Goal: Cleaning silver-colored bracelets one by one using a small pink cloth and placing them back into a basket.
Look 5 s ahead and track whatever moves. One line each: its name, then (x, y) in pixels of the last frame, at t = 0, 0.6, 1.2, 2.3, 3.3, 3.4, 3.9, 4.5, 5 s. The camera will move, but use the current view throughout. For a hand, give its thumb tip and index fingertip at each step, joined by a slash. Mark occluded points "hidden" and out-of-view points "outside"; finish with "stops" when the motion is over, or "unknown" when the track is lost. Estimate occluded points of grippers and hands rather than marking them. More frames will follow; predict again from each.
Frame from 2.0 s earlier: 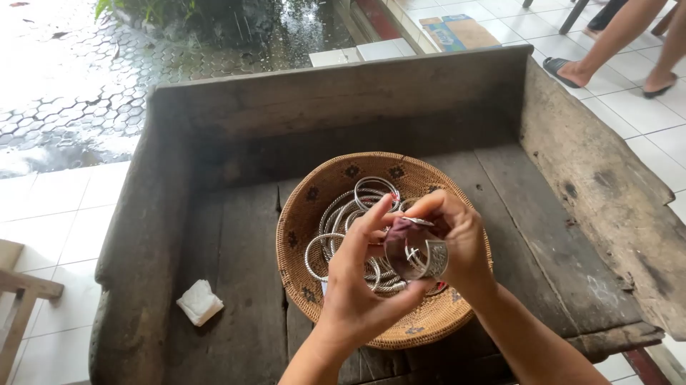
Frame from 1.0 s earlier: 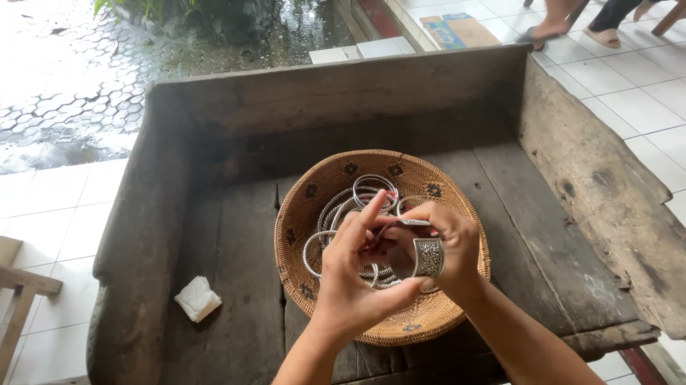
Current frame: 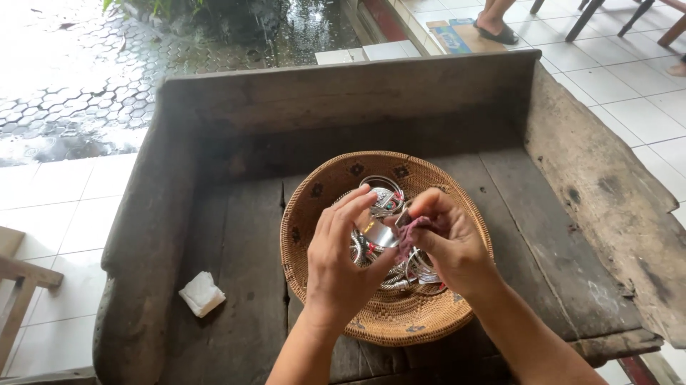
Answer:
wide engraved silver cuff bracelet: (377, 219) (385, 225) (388, 230) (397, 218) (403, 218) (393, 220) (388, 218) (377, 208) (384, 207)
small pink cloth: (415, 232) (414, 233) (418, 224) (431, 202) (446, 184) (451, 187) (412, 219) (411, 202) (401, 220)
left hand: (399, 241)/(372, 197) (413, 253)/(384, 195) (414, 253)/(385, 199) (403, 241)/(401, 223) (405, 245)/(409, 230) (396, 241)/(395, 217) (400, 236)/(403, 238) (389, 232)/(368, 195) (411, 251)/(418, 227)
right hand: (411, 233)/(413, 218) (417, 235)/(406, 232) (425, 227)/(395, 212) (432, 204)/(431, 195) (447, 184)/(444, 173) (451, 183)/(442, 174) (413, 217)/(417, 211) (440, 207)/(439, 198) (412, 216)/(411, 211)

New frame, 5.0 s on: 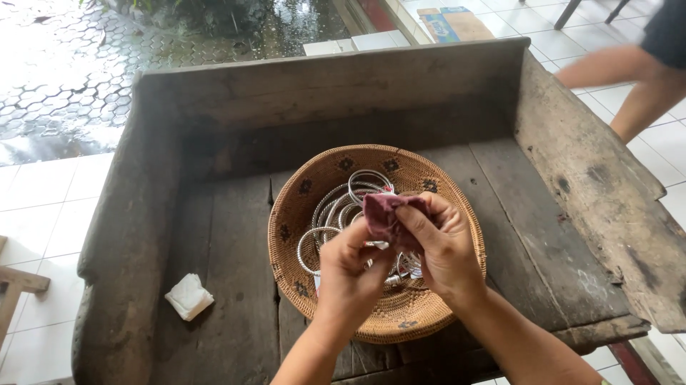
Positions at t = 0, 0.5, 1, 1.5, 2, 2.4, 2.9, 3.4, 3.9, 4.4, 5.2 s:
wide engraved silver cuff bracelet: (373, 204) (381, 203) (374, 204) (385, 214) (375, 209) (369, 208) (371, 207) (380, 207) (378, 204) (374, 205) (380, 209)
small pink cloth: (390, 216) (392, 226) (396, 221) (411, 219) (394, 216) (389, 213) (395, 211) (395, 217) (398, 218) (388, 214) (399, 220)
left hand: (401, 248)/(408, 224) (395, 244)/(401, 228) (389, 232)/(386, 229) (398, 247)/(401, 237) (386, 236)/(387, 231) (379, 236)/(380, 231) (382, 234)/(385, 231) (389, 238)/(388, 230) (394, 244)/(400, 244) (371, 229)/(370, 230) (389, 245)/(382, 249)
right hand: (402, 212)/(401, 207) (403, 215)/(403, 219) (402, 222)/(391, 220) (409, 208)/(412, 206) (390, 234)/(392, 227) (386, 238)/(384, 230) (394, 233)/(392, 225) (396, 233)/(405, 212) (410, 211)/(413, 225) (382, 236)/(392, 230) (405, 236)/(408, 224)

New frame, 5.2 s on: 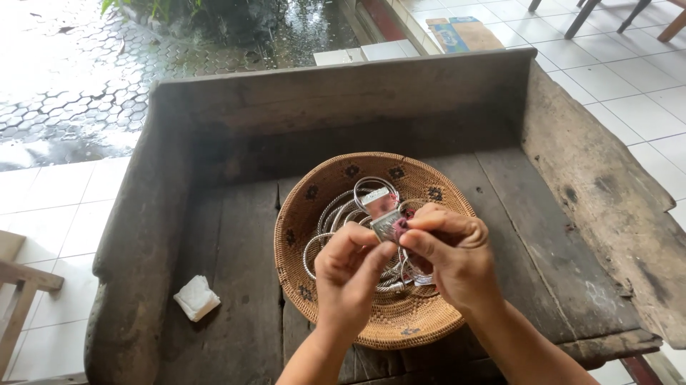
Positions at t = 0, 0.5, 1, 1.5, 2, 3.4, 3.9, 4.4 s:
wide engraved silver cuff bracelet: (383, 215) (383, 216) (381, 214) (366, 223) (374, 215) (364, 214) (370, 222) (405, 242)
small pink cloth: (402, 226) (397, 218) (396, 219) (382, 232) (390, 213) (384, 219) (380, 227) (412, 216)
left hand: (392, 251)/(385, 254) (392, 249)/(387, 252) (391, 238)/(384, 245) (360, 225)/(361, 236) (389, 241)/(381, 243) (351, 216)/(362, 211) (354, 218)/(366, 225) (389, 249)/(392, 238)
right hand: (408, 242)/(411, 230) (404, 230)/(402, 216) (398, 224)/(401, 231) (385, 247)/(390, 249) (392, 221)/(396, 227) (388, 233)/(386, 236) (386, 236)/(383, 241) (418, 212)/(420, 230)

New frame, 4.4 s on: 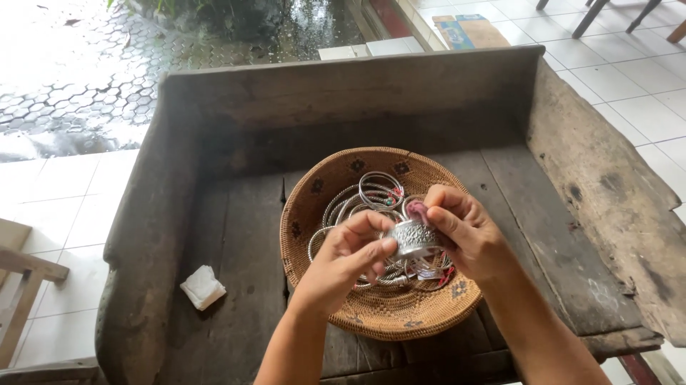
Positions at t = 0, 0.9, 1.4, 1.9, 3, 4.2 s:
wide engraved silver cuff bracelet: (411, 237) (393, 201) (389, 208) (380, 208) (390, 201) (395, 201)
small pink cloth: (418, 212) (402, 213) (407, 205) (430, 196) (394, 213) (402, 211)
left hand: (394, 244)/(398, 234) (402, 237)/(406, 229) (399, 240)/(403, 233) (377, 221)/(374, 216) (390, 232)/(388, 215) (398, 237)/(410, 216)
right hand: (425, 208)/(425, 227) (400, 226)/(404, 217) (411, 215)/(409, 209) (442, 198)/(438, 192) (386, 234)/(393, 222) (406, 221)/(404, 215)

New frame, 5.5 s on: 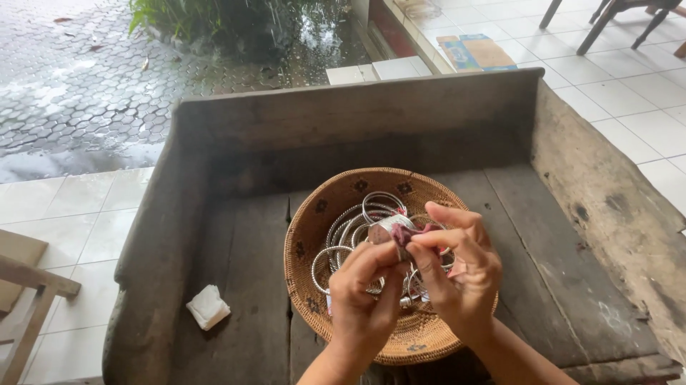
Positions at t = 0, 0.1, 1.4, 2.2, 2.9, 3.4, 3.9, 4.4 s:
wide engraved silver cuff bracelet: (390, 232) (395, 238) (382, 226) (409, 233) (403, 235) (395, 234) (409, 237) (407, 239)
small pink cloth: (405, 235) (404, 229) (416, 229) (426, 236) (407, 218) (397, 217) (411, 215) (426, 220)
left hand: (407, 262)/(410, 243) (411, 266)/(416, 249) (403, 268)/(415, 246) (403, 269)/(419, 258) (401, 257)/(405, 244) (396, 255)/(400, 238) (407, 268)/(412, 229) (406, 265)/(402, 231)
right hand: (412, 244)/(415, 242) (417, 241)/(419, 239) (425, 239)/(422, 240) (439, 237)/(425, 230) (420, 222)/(411, 212) (409, 231)/(400, 212) (430, 219)/(425, 214) (436, 206)/(431, 208)

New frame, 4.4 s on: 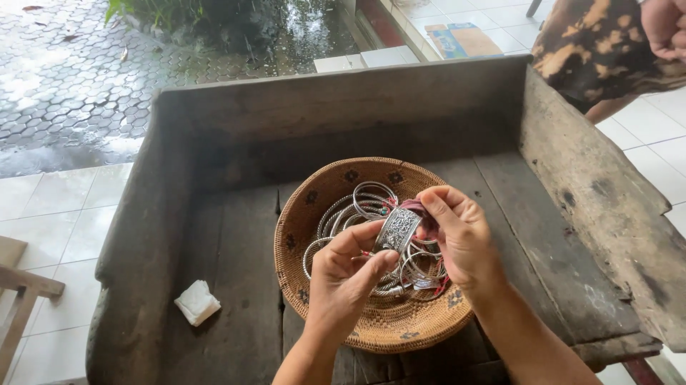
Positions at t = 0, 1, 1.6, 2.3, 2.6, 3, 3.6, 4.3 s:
wide engraved silver cuff bracelet: (398, 231) (388, 229) (360, 212) (375, 220) (381, 220) (387, 220) (387, 226) (375, 213)
small pink cloth: (417, 212) (386, 210) (382, 218) (381, 221) (400, 209) (390, 209) (388, 211) (386, 217)
left hand: (397, 256)/(392, 223) (398, 253)/(402, 219) (371, 232)/(367, 202) (383, 248)/(386, 215) (387, 247)/(389, 217) (389, 253)/(392, 211) (383, 252)/(389, 213) (384, 243)/(378, 221)
right hand: (426, 197)/(421, 199) (399, 218)/(397, 215) (398, 230)/(400, 224) (390, 234)/(390, 229) (410, 213)/(412, 206) (400, 218)/(399, 212) (401, 225)/(400, 219) (392, 232)/(396, 223)

